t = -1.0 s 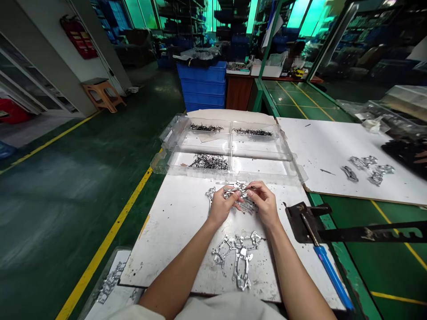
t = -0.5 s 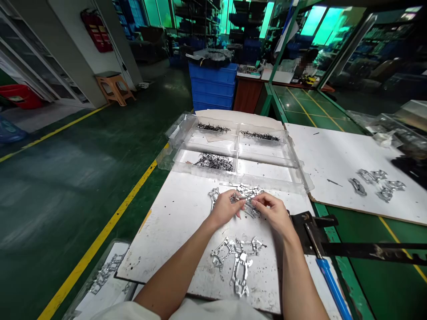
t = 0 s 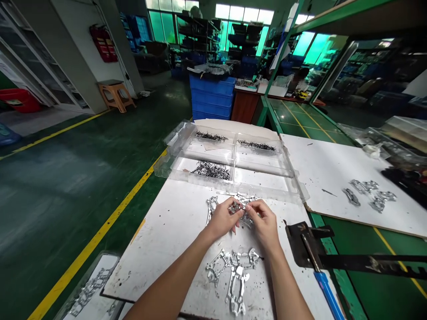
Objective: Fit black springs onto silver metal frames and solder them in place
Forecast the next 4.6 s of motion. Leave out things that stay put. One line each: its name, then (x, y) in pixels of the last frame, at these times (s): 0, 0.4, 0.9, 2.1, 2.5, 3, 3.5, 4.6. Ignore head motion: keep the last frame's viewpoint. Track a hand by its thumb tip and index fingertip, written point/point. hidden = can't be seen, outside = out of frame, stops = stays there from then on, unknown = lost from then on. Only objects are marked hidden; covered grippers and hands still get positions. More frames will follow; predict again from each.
silver metal frame: (240, 209) (241, 207) (243, 207) (242, 208) (245, 213) (245, 215) (246, 209) (251, 215)
left hand: (246, 210)/(242, 208) (246, 208)/(243, 208) (247, 207)/(245, 200) (239, 203)/(242, 202) (244, 209)/(247, 209) (245, 213)/(248, 213) (245, 209)/(244, 200) (247, 217)/(252, 210)
right hand: (249, 207)/(248, 209) (250, 206)/(249, 208) (252, 205)/(251, 208) (244, 213)/(247, 209) (244, 219)/(252, 223) (241, 223)/(255, 229) (246, 217)/(257, 223) (249, 218)/(258, 224)

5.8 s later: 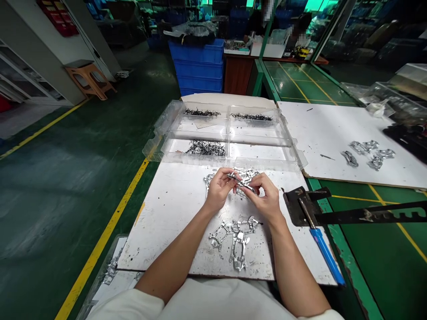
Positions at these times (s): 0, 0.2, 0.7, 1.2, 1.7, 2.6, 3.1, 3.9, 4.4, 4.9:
silver metal frame: (246, 225) (246, 225) (248, 224) (242, 199) (213, 174) (212, 171) (230, 174) (229, 177) (231, 175) (234, 176)
small black spring: hidden hidden hidden hidden hidden (230, 161) (249, 172) (240, 176) (243, 176) hidden
left hand: (239, 179)/(236, 175) (240, 180)/(236, 171) (256, 223)/(247, 215) (248, 204)/(242, 201) (223, 178)/(220, 171) (218, 167)/(221, 168) (238, 178)/(236, 176) (234, 179)/(231, 180) (231, 173)/(233, 175) (235, 177)/(233, 168)
right hand: (243, 188)/(250, 189) (246, 186)/(253, 185) (262, 170)/(263, 174) (263, 168)/(263, 173) (217, 144)/(218, 144) (239, 154)/(244, 157) (254, 168)/(256, 171) (245, 180)/(243, 174) (247, 178)/(246, 179) (243, 176)/(241, 178)

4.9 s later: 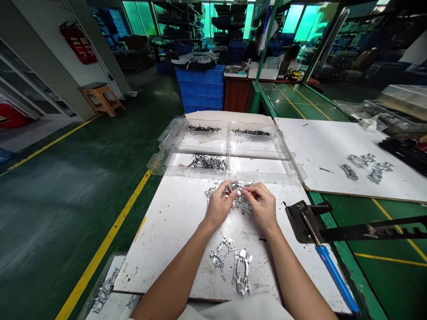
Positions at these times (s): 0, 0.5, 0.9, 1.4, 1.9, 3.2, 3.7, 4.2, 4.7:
silver metal frame: (236, 190) (237, 190) (235, 191) (235, 192) (237, 193) (238, 193) (243, 198) stops
left hand: (237, 191)/(235, 182) (237, 191)/(237, 185) (234, 188)/(231, 186) (230, 187)/(228, 184) (233, 189)/(229, 186) (237, 194)/(238, 183) (239, 201)/(246, 193) (241, 202)/(245, 196) (242, 201)/(241, 193)
right hand: (244, 190)/(243, 192) (243, 190)/(243, 193) (239, 194)/(237, 192) (237, 198)/(240, 193) (238, 198)/(243, 196) (241, 200)/(251, 204) (242, 201)/(250, 202) (243, 201)/(253, 207) (241, 203)/(251, 206)

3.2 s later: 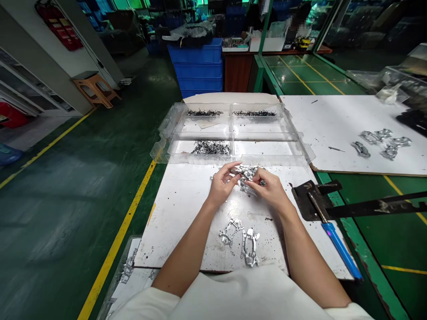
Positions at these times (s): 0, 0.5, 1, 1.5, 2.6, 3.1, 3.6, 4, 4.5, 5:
silver metal frame: (243, 176) (248, 180) (250, 181) (250, 182) (246, 175) hidden hidden hidden hidden hidden
silver metal frame: (250, 246) (250, 246) (250, 246) (250, 246) (250, 246) (250, 246) (250, 250) (244, 182) (220, 179) (219, 180)
left hand: (241, 177)/(242, 166) (244, 183)/(251, 176) (246, 185)/(250, 178) (247, 183)/(246, 176) (238, 172)/(230, 167) (231, 170)/(225, 162) (231, 172)/(232, 172) (239, 176)/(241, 170) (218, 164)/(223, 171) (218, 166)/(223, 170)
right hand: (246, 182)/(256, 186) (247, 183)/(255, 183) (248, 183)/(258, 188) (246, 185)/(256, 187) (249, 180)/(252, 178) (266, 165)/(268, 161) (261, 258)/(254, 243) (252, 183)/(261, 184) (228, 148)/(232, 144) (224, 152)/(222, 150)

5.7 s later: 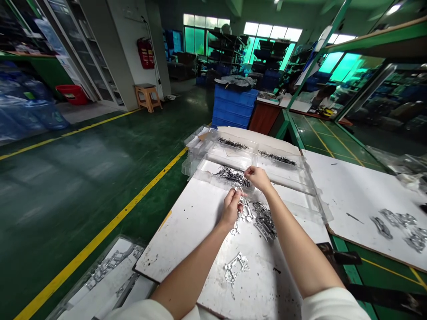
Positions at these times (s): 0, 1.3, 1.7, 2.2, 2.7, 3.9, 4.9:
silver metal frame: (244, 209) (263, 210) (264, 210) (267, 212) (265, 210) (258, 214) (261, 208)
small black spring: (245, 173) (263, 207) (269, 210) (278, 204) (274, 208) (278, 211) (265, 207)
left hand: (240, 190)/(242, 197) (267, 214)/(264, 213) (270, 216)/(264, 216) (273, 219)/(265, 217) (273, 220)/(265, 215) (269, 216)/(261, 218) (264, 209)/(264, 206)
right hand: (247, 176)/(246, 176) (266, 210)/(266, 209) (270, 211)/(269, 213) (276, 210)/(277, 211) (275, 210)/(278, 212) (280, 218)/(280, 220) (268, 211)/(267, 214)

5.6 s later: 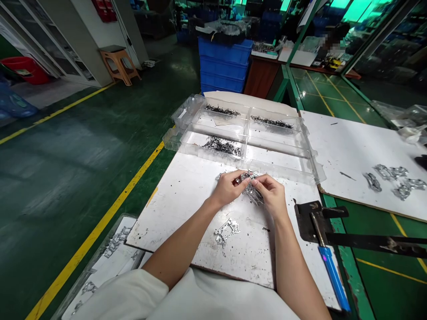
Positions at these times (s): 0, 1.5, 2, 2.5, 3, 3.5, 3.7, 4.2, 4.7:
silver metal frame: (248, 179) (241, 178) (244, 182) (245, 185) (245, 182) (254, 180) (256, 181) stops
left hand: (251, 180)/(251, 175) (245, 170)/(247, 171) (249, 176)/(251, 178) (249, 177)/(250, 180) (250, 180)/(248, 172) (252, 181)/(251, 171) (253, 185)/(256, 176) (253, 186)/(258, 178) (256, 187)/(258, 178)
right hand: (253, 181)/(255, 185) (246, 187)/(249, 184) (246, 191)/(254, 198) (245, 191)/(256, 199) (248, 190)/(260, 199) (250, 185)/(261, 188) (253, 184)/(261, 189) stops

